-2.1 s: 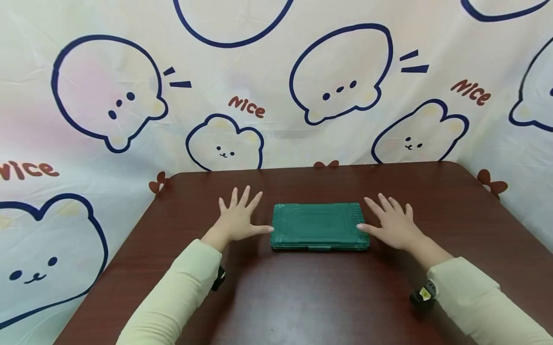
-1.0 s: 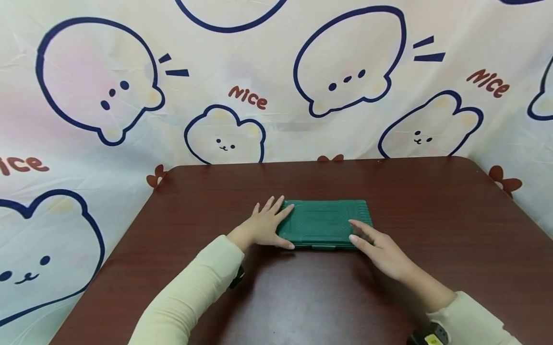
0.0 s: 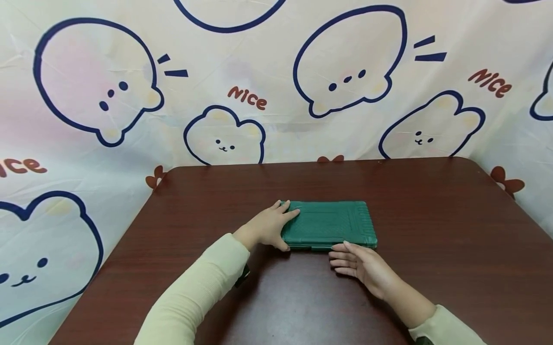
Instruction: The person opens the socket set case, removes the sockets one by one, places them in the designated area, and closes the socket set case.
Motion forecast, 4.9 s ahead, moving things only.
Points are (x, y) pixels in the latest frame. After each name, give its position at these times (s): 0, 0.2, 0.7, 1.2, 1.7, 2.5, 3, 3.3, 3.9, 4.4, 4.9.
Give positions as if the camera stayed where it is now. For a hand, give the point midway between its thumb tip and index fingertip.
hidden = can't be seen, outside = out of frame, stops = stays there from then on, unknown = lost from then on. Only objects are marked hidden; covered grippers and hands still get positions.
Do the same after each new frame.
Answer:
green plastic socket set case: (329, 225) (328, 223) (328, 223) (329, 221) (329, 225) (321, 233) (319, 235) (320, 233) (317, 227) stops
left hand: (290, 229) (290, 227) (291, 225) (291, 224) (291, 229) (285, 231) (274, 228) (261, 227) (274, 242) stops
right hand: (333, 244) (333, 243) (327, 240) (323, 237) (324, 247) (359, 241) (356, 224) (355, 205) (352, 183) (352, 174) (345, 179)

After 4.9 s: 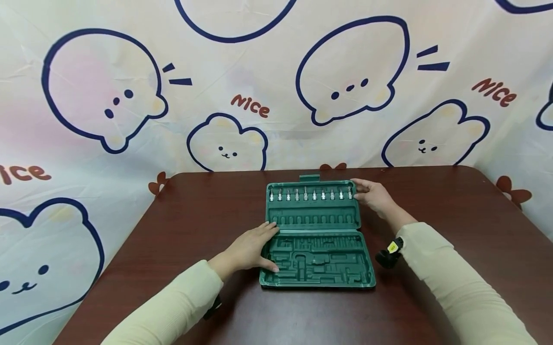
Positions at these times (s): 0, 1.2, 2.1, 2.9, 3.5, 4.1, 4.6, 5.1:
small silver bit socket: (350, 195) (347, 203) (348, 203) (376, 213) (379, 222) stops
right hand: (348, 187) (341, 201) (341, 198) (369, 205) (372, 217) (374, 217) (360, 203) (337, 199)

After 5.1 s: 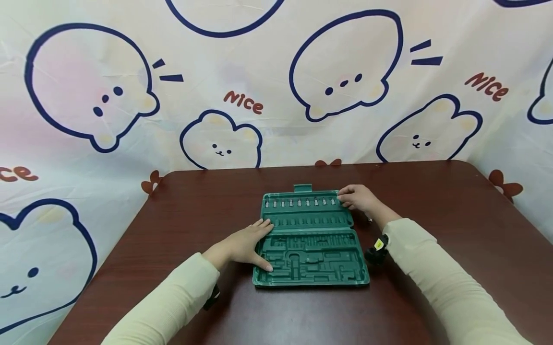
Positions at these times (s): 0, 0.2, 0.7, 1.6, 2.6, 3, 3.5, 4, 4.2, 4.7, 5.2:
small silver bit socket: (334, 201) (334, 201) (332, 202) (333, 199) (381, 206) (383, 218) stops
right hand: (332, 195) (328, 195) (328, 202) (329, 191) (374, 197) (374, 210) (372, 211) (371, 211) (371, 210) (372, 202) (345, 196)

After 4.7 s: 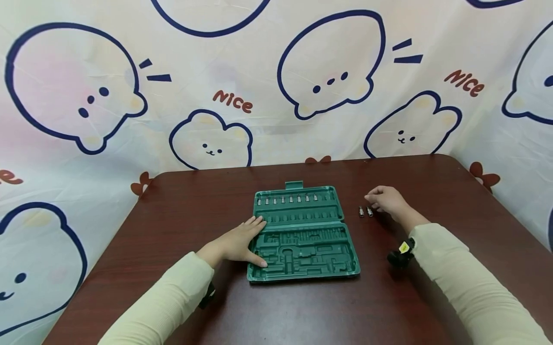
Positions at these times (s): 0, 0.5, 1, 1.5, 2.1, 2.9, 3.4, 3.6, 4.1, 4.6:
small silver bit socket: (315, 197) (315, 197) (315, 197) (315, 197) (315, 197) (320, 188) (345, 192) (357, 193) (375, 205) (376, 211)
right hand: (361, 196) (335, 192) (318, 188) (309, 190) (309, 190) (316, 182) (340, 184) (351, 186) (369, 197) (367, 204)

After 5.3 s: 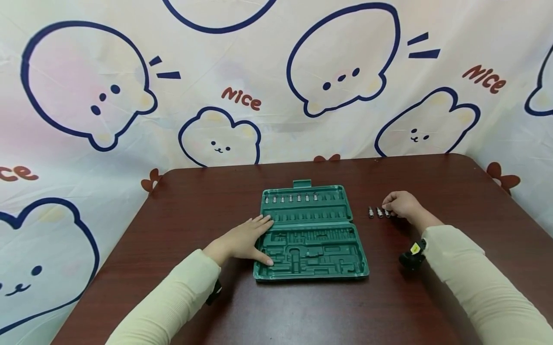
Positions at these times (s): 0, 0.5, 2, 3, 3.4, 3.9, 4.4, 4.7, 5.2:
small silver bit socket: (315, 197) (315, 197) (315, 197) (315, 197) (315, 197) (316, 196) (334, 185) (356, 190) (387, 204)
right hand: (378, 206) (379, 204) (312, 187) (309, 191) (309, 191) (312, 188) (330, 178) (350, 182) (381, 195)

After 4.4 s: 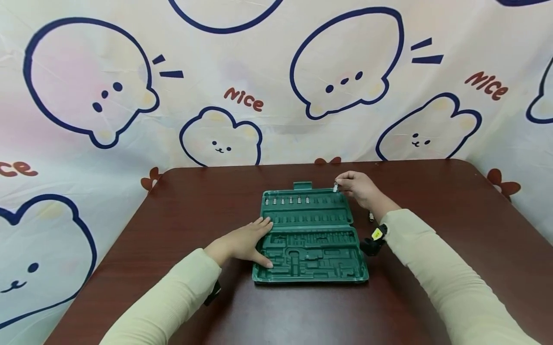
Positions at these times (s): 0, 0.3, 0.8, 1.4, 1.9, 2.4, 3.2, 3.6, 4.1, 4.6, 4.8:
small silver bit socket: (335, 188) (357, 193) (388, 208) (396, 216) stops
right hand: (331, 180) (352, 185) (382, 198) (387, 208) (386, 208) (388, 201) (329, 190) (308, 191) (299, 195) stops

